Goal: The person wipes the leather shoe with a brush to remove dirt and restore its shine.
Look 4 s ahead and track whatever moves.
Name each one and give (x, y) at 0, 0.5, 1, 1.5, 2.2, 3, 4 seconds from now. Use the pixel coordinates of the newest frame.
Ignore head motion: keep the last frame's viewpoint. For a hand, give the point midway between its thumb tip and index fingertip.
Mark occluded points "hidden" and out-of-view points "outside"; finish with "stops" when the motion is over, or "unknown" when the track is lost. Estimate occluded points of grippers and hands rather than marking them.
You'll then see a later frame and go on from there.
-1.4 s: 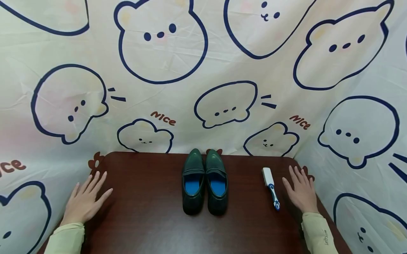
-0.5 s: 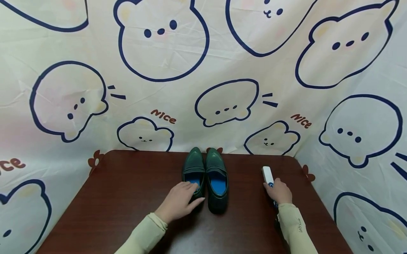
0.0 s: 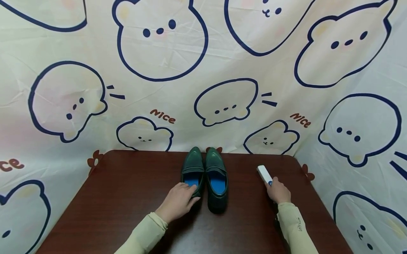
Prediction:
green leather loafer: (193, 177) (182, 176) (176, 172) (170, 171) (168, 171) (165, 172) (164, 172)
white and blue shoe brush: (270, 182) (272, 179) (267, 177) (259, 169) (241, 165) (224, 165) (169, 178)
left hand: (193, 196) (165, 191) (156, 183) (145, 179) (140, 172) (136, 171) (138, 178)
right hand: (266, 185) (268, 183) (263, 179) (253, 169) (234, 167) (216, 166) (165, 181)

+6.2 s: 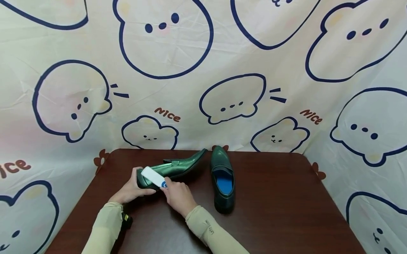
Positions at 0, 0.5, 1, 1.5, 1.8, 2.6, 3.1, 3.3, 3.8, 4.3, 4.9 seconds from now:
white and blue shoe brush: (162, 183) (171, 176) (156, 184) (178, 172) (178, 173) (173, 175) (193, 162) (192, 161) (177, 173) (193, 163) (180, 172)
left hand: (144, 179) (144, 178) (145, 179) (145, 178) (145, 175) (152, 170) stops
right hand: (160, 186) (167, 180) (155, 187) (175, 175) (174, 175) (170, 178) (187, 166) (187, 166) (174, 176) (188, 167) (177, 175)

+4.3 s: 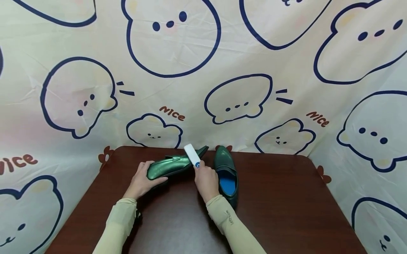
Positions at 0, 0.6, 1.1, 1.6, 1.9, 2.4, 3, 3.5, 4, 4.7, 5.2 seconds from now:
green leather loafer: (175, 167) (174, 166) (175, 166) (175, 165) (166, 169) stops
white and blue shoe brush: (196, 163) (183, 172) (197, 163) (196, 164) (187, 170) (189, 169) (196, 164) (189, 167) (200, 163) (195, 166) (206, 162)
left hand: (156, 170) (156, 169) (156, 169) (164, 165) (154, 167) stops
right hand: (192, 167) (181, 174) (193, 166) (193, 168) (184, 173) (186, 174) (191, 167) (187, 170) (195, 165) (192, 168) (202, 165)

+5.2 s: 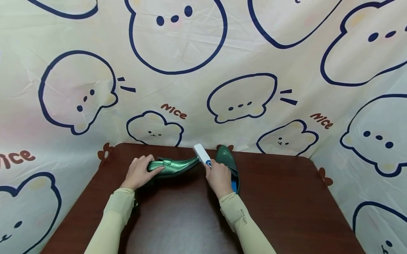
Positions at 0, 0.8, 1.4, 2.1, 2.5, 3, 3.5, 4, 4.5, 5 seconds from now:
white and blue shoe brush: (207, 162) (192, 169) (208, 161) (205, 162) (198, 164) (199, 165) (203, 163) (182, 176) (182, 178) (200, 173)
left hand: (155, 168) (155, 171) (155, 170) (155, 171) (155, 170) (156, 170) (156, 172) (160, 186) stops
right hand: (203, 164) (189, 173) (203, 164) (200, 166) (194, 168) (195, 169) (198, 168) (179, 180) (179, 183) (196, 177)

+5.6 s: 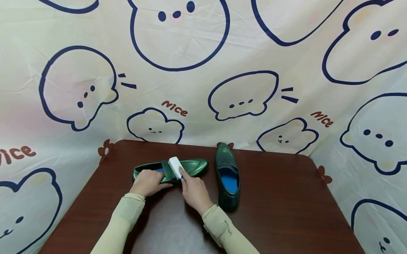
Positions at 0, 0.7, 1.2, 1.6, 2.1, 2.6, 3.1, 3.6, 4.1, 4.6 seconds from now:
white and blue shoe brush: (181, 175) (199, 168) (186, 175) (202, 170) (202, 170) (196, 172) (205, 168) (197, 169) (201, 170) (207, 167)
right hand: (176, 173) (192, 169) (183, 173) (195, 169) (195, 169) (190, 171) (200, 169) (192, 168) (196, 169) (200, 169)

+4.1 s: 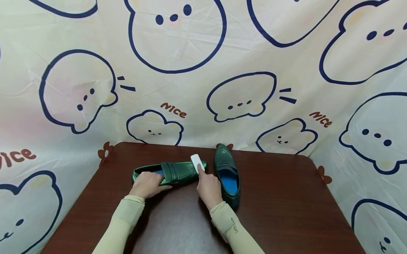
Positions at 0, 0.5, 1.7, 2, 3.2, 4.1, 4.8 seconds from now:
white and blue shoe brush: (200, 171) (206, 168) (200, 169) (187, 172) (201, 167) (196, 168) (182, 169)
right hand: (195, 171) (199, 170) (195, 169) (182, 170) (193, 167) (190, 166) (177, 167)

